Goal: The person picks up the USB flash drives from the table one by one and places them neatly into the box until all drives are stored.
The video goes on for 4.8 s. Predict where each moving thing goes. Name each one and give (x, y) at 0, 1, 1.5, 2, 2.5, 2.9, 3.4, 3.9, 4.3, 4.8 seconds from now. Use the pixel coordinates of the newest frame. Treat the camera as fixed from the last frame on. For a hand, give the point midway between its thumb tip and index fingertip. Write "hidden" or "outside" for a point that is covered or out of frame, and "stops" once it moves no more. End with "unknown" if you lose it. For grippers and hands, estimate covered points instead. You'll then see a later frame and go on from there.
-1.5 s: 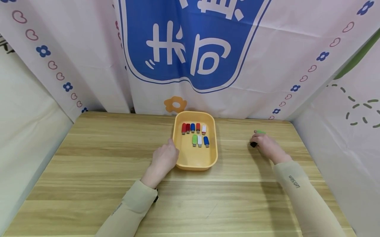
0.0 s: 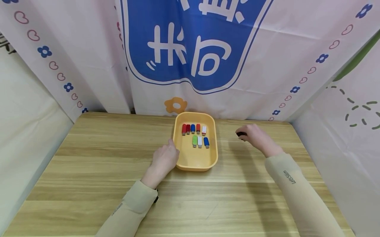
black USB flash drive: (241, 134) (216, 124) (201, 131) (192, 137) (190, 139) stops
right hand: (231, 135) (208, 124) (193, 131) (185, 136) (183, 138) stops

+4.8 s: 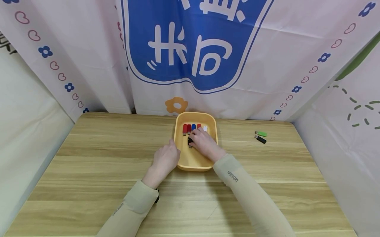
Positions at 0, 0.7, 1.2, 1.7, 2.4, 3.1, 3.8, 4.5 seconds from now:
black USB flash drive: (261, 139) (261, 139) (261, 139) (260, 138) (258, 138) (258, 139) (244, 130) (223, 122)
right hand: (184, 141) (187, 132) (210, 119) (240, 121) (258, 135) (254, 140) (240, 131) (217, 122)

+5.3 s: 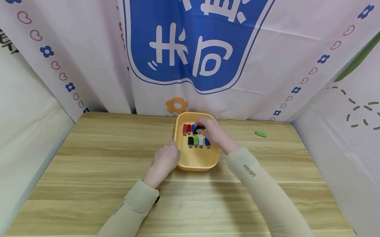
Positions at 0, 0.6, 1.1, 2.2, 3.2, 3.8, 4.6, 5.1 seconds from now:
black USB flash drive: (198, 129) (186, 139) stops
right hand: (191, 129) (180, 138) (179, 138) (178, 139) (179, 140) (184, 130) (219, 119) (248, 126)

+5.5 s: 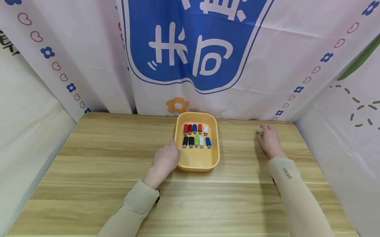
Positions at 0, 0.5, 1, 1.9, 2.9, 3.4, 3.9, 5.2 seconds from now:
green USB flash drive: (261, 133) (260, 134) (258, 137) (236, 124) (211, 144) (208, 155) stops
right hand: (255, 130) (255, 135) (253, 136) (230, 123) (204, 144) (199, 155) stops

